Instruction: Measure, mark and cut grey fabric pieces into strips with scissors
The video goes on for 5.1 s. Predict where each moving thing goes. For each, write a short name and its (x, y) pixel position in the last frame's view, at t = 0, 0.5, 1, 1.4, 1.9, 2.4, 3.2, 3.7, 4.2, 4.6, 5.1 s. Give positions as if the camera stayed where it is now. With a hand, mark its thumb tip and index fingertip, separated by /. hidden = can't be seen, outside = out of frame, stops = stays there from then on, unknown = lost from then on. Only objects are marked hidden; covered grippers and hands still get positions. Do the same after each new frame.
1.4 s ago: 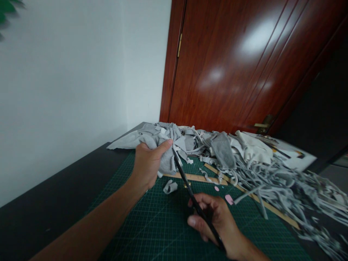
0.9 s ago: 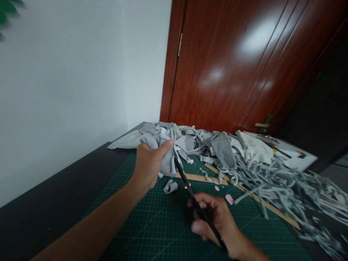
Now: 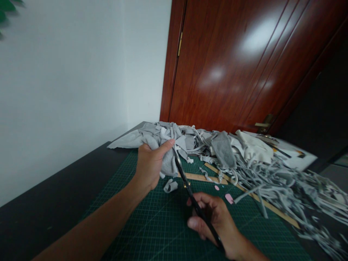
left hand: (177, 140)/(171, 136) (178, 140)/(172, 136) (172, 144)/(169, 141) (177, 146)/(174, 138) (175, 146)/(173, 141) (178, 141)/(172, 135) (175, 146)/(171, 139) (177, 151)/(175, 148) (173, 149)/(167, 147) (176, 144)/(169, 143) (177, 140)/(170, 139)
right hand: (183, 231)/(188, 213) (182, 229)/(187, 213) (181, 227)/(187, 213) (182, 226)/(189, 212) (183, 222)/(191, 210) (183, 223)/(191, 212) (183, 221)/(191, 210) (184, 216)/(191, 207) (184, 220)/(191, 210) (182, 226)/(189, 213) (186, 230)/(187, 209)

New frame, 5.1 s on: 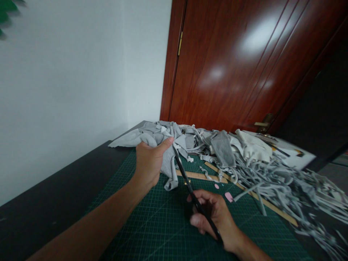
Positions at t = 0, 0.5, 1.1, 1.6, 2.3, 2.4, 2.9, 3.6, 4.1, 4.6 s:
left hand: (177, 139)/(170, 138) (176, 139)/(171, 138) (179, 140)/(172, 137) (179, 140)/(173, 139) (176, 141)/(170, 138) (175, 142)/(170, 138) (176, 149)/(174, 147) (176, 138)/(171, 136) (174, 140)/(169, 135) (172, 148)/(166, 149)
right hand: (185, 226)/(187, 206) (186, 227)/(187, 206) (185, 225)/(187, 206) (182, 225)/(188, 211) (180, 221)/(187, 211) stops

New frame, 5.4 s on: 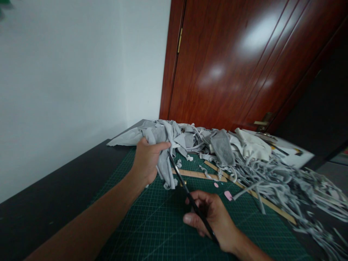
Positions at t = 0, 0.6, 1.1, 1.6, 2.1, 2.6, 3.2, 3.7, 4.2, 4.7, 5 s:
black scissors: (187, 191) (188, 191) (189, 189) (189, 189) (189, 188) (191, 188) stops
grey fabric piece: (163, 156) (164, 156) (166, 156) (167, 156) (169, 157) (169, 160) (170, 165) (169, 162) (171, 162) (169, 161) (167, 161)
left hand: (174, 144)/(166, 135) (172, 142)/(163, 132) (173, 138)/(158, 129) (173, 139)/(162, 129) (172, 140)/(163, 130) (174, 147)/(162, 131) (177, 152)/(166, 130) (177, 145)/(166, 130) (181, 148)/(173, 137) (177, 146)/(170, 136) (173, 145)/(170, 137)
right hand: (179, 227)/(187, 213) (180, 225)/(187, 211) (184, 229)/(188, 208) (184, 224)/(187, 208) (183, 222)/(187, 207) (182, 219)/(188, 208) stops

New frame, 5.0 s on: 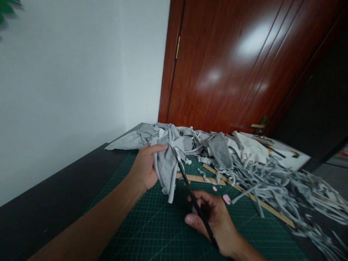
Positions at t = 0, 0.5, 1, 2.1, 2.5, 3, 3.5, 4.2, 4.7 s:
left hand: (171, 149)/(169, 141) (170, 151)/(172, 142) (170, 148)/(170, 141) (171, 148)/(169, 139) (173, 147)/(162, 137) (176, 146)/(166, 137) (171, 141)/(159, 136) (170, 145)/(157, 138) (172, 144)/(158, 139)
right hand: (181, 223)/(187, 211) (179, 228)/(186, 214) (179, 229)/(187, 215) (179, 231)/(184, 211) (180, 228)/(186, 214) (181, 230)/(187, 214) (182, 230)/(186, 213) (184, 229)/(187, 212) (184, 227)/(188, 212)

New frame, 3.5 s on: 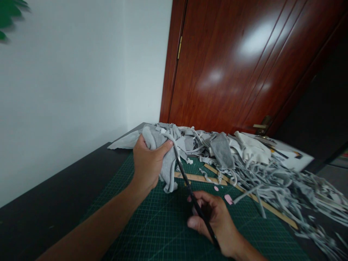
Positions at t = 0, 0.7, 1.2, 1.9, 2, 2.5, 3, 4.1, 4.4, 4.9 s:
grey fabric piece: (166, 159) (169, 161) (170, 161) (167, 147) (167, 147) (175, 166) (170, 165) (171, 163) (170, 161) (168, 159)
left hand: (173, 141)/(161, 135) (172, 144)/(159, 137) (174, 144)/(160, 138) (177, 148)/(161, 137) (178, 149)/(163, 137) (182, 151)/(177, 144) (180, 153)/(172, 140) (180, 151)/(170, 139) (177, 146)/(164, 135) (173, 142)/(159, 136)
right hand: (184, 228)/(188, 212) (186, 227)/(189, 211) (186, 225)/(190, 210) (185, 227)/(190, 208) (185, 225)/(189, 207) (189, 217)/(189, 205) (186, 221)/(189, 209) (193, 219)/(189, 205) (189, 223)/(189, 206) (183, 228)/(188, 209)

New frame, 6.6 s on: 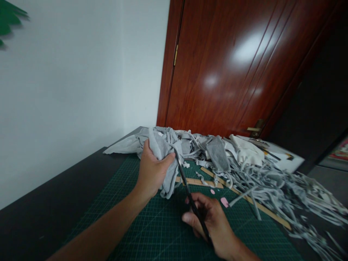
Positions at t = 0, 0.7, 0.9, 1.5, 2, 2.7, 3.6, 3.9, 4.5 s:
grey fabric piece: (166, 158) (168, 167) (167, 170) (166, 171) (165, 169) (162, 163) (160, 157) (158, 147) (158, 146)
right hand: (180, 224)/(185, 212) (182, 217)/(185, 207) (182, 219)/(184, 207) (178, 226)/(184, 213) (178, 229)/(184, 215) (176, 232)/(184, 218) (179, 234)/(181, 217) stops

